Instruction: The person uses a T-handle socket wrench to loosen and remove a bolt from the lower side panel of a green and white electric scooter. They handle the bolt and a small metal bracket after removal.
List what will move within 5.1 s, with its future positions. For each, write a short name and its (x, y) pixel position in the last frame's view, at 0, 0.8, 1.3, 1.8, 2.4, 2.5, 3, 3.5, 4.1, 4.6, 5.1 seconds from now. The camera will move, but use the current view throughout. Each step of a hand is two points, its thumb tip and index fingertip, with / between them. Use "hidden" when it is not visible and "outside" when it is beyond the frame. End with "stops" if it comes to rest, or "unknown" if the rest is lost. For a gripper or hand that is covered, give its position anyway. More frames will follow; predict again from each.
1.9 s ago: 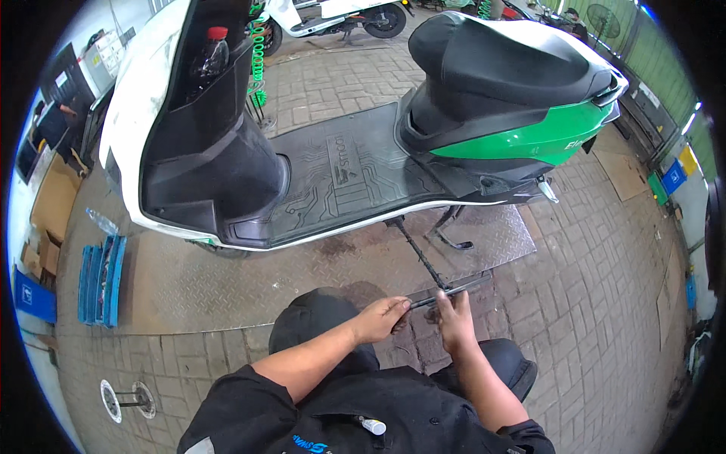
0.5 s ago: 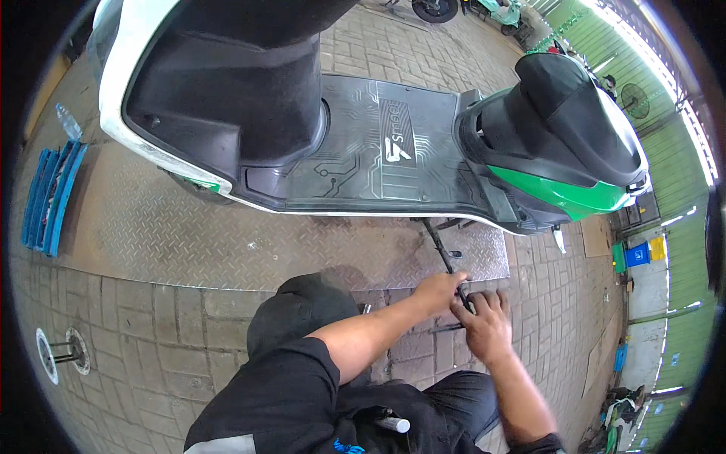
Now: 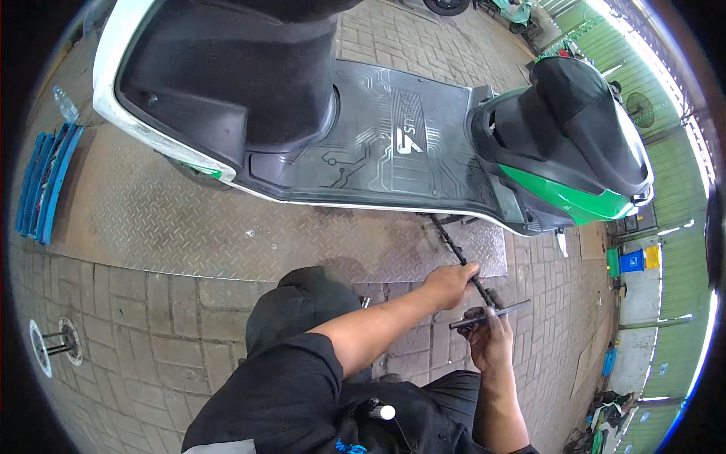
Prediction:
black T-handle socket wrench: (471, 272) (471, 275) (469, 285) (468, 285) (469, 284) (467, 290) (468, 283) (470, 291) (471, 278) (468, 285) (463, 287)
left hand: (475, 285)/(473, 270) (477, 289)/(473, 274) (471, 297)/(471, 285) (469, 309)/(478, 293) (480, 298)/(477, 290) (477, 305)/(474, 297) (478, 300)/(482, 283) (472, 313)/(477, 301) (477, 311)/(482, 300) (468, 315)/(479, 302) (466, 311)/(478, 302)
right hand: (491, 311)/(487, 296) (493, 307)/(479, 307) (502, 330)/(512, 314) (476, 328)/(470, 308) (473, 334)/(478, 318) (507, 320)/(505, 300) (449, 356)/(450, 329) (494, 313)/(490, 319) (474, 338)/(483, 316) (480, 317)/(486, 295) (499, 316)/(504, 294)

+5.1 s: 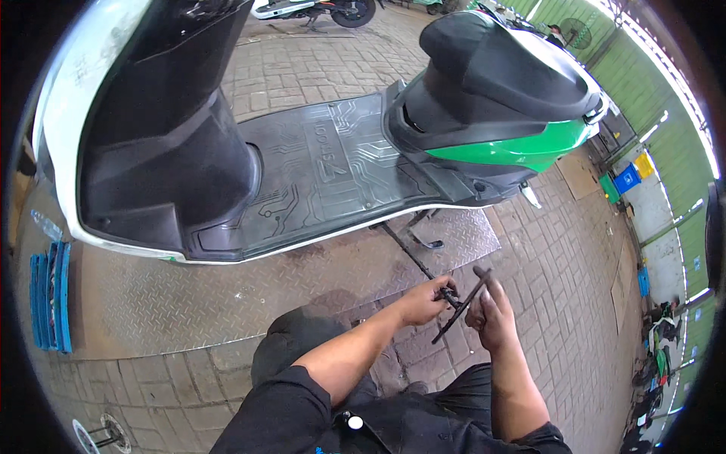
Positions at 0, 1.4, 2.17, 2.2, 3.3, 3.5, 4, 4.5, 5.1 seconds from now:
black T-handle socket wrench: (434, 281) (435, 280) (435, 276) (434, 275) (443, 279) (428, 277) (433, 279) (426, 279) (411, 267)
left hand: (449, 302)/(458, 289) (445, 300)/(452, 289) (451, 299)/(452, 289) (450, 299)/(450, 289) (453, 300)/(452, 287) (444, 306)/(448, 291) (446, 301)/(446, 290) (441, 287)/(445, 276) (428, 284)/(428, 279)
right hand: (476, 297)/(477, 273) (461, 324)/(471, 311) (460, 333)/(460, 319) (461, 330)/(463, 317) (466, 304)/(469, 286) (450, 308)/(442, 291) (459, 327)/(466, 299) (436, 330)/(423, 311) (423, 310)/(434, 279)

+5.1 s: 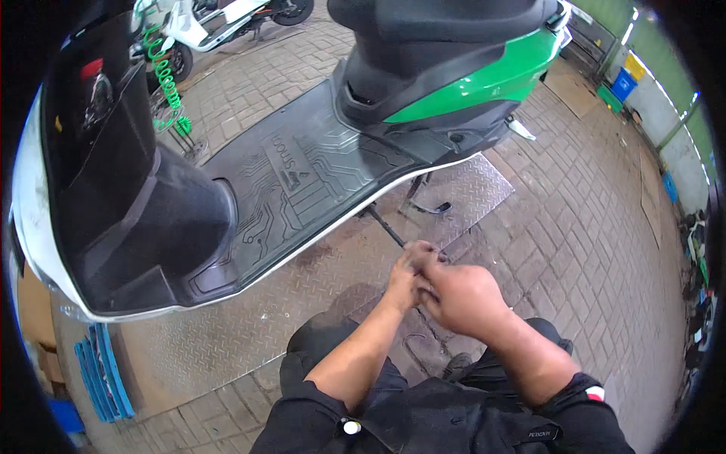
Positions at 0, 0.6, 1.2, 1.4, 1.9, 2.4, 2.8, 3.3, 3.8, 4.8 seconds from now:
black T-handle socket wrench: (406, 247) (418, 267) (398, 246) (360, 252) (354, 250) (373, 257) (359, 240) (362, 245) (370, 251) (415, 261)
left hand: (435, 258)/(434, 253) (431, 260)/(426, 252) (378, 256)/(393, 238) (365, 249)/(373, 234) (364, 255)/(349, 244) (386, 253)/(372, 244) (370, 235)/(373, 228) (375, 236)/(369, 230) (373, 253)/(386, 243) (413, 255)/(421, 234)
right hand: (423, 293)/(428, 257) (455, 310)/(455, 262) (418, 302)/(406, 274) (423, 252)/(420, 230) (353, 228)/(357, 207) (355, 222)/(354, 213) (347, 226)/(349, 215) (349, 224)/(347, 212) (347, 226)/(345, 213) (445, 274)/(429, 261)

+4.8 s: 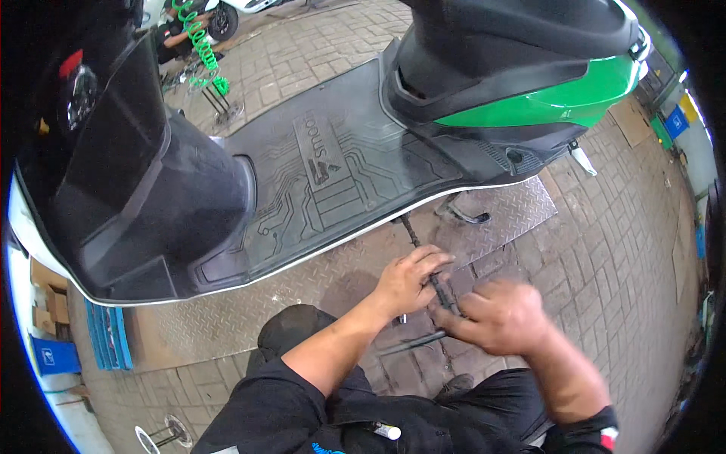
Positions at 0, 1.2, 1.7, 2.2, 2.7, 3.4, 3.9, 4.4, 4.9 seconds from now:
black T-handle socket wrench: (438, 289) (451, 268) (484, 268) (496, 249) (499, 241) (477, 267) (478, 267) (453, 276) (432, 282)
left hand: (438, 278)/(451, 257) (414, 248)/(404, 234) (412, 225)/(418, 212) (416, 216)/(421, 212) (415, 215)/(420, 213) (423, 221)/(425, 216) (423, 225)/(425, 219) (420, 229)/(420, 220) (402, 233)/(402, 224)
right hand: (466, 317)/(452, 302) (481, 308)/(461, 296) (530, 297)/(538, 255) (517, 282)/(550, 248) (550, 265)/(547, 247) (483, 272)/(502, 283) (478, 283)/(504, 286) (465, 293)/(475, 286) (442, 295)/(444, 291)

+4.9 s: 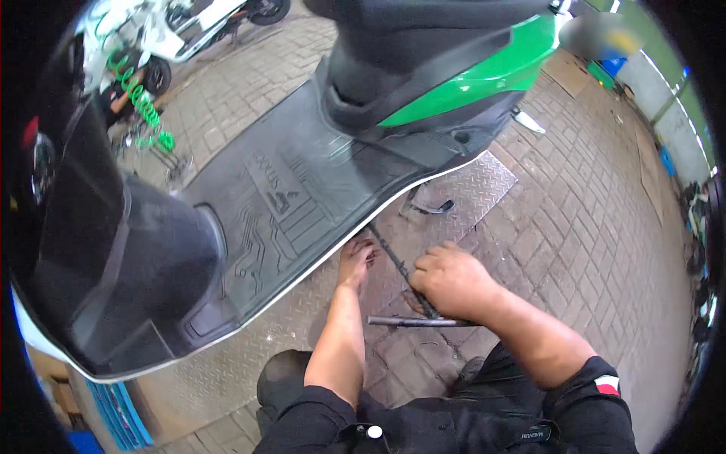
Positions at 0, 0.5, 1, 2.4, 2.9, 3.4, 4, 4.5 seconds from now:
black T-handle socket wrench: (408, 279) (407, 280) (401, 278) (442, 232) (443, 238) (433, 258) (439, 236) (442, 247)
left hand: (365, 243)/(364, 234) (355, 232)/(359, 218) (358, 232)/(358, 218) (376, 225)/(367, 211) (371, 223)/(365, 215) (371, 224)/(364, 216) (372, 222)/(364, 224) (377, 223)/(372, 215)
right hand: (422, 288)/(423, 284) (422, 291)/(421, 284) (436, 315)/(405, 282) (498, 260)/(497, 224) (487, 265)/(491, 239) (479, 284)/(464, 264) (498, 260)/(459, 230) (492, 287)/(471, 244)

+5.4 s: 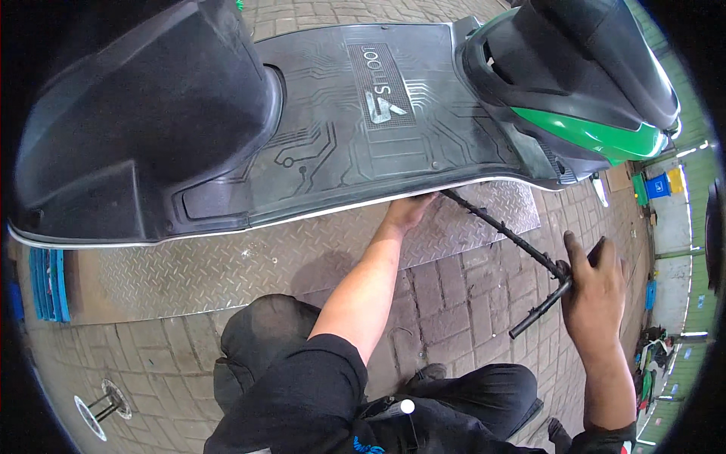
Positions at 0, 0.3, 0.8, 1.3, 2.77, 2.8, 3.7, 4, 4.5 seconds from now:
right hand: (573, 275)/(573, 234) (565, 293)/(576, 240) (537, 311)/(515, 305) (562, 279)/(553, 254) (557, 311)/(555, 276) (554, 309)/(553, 276) (564, 299)/(571, 270) (576, 286)/(575, 263) (561, 308)/(564, 275)

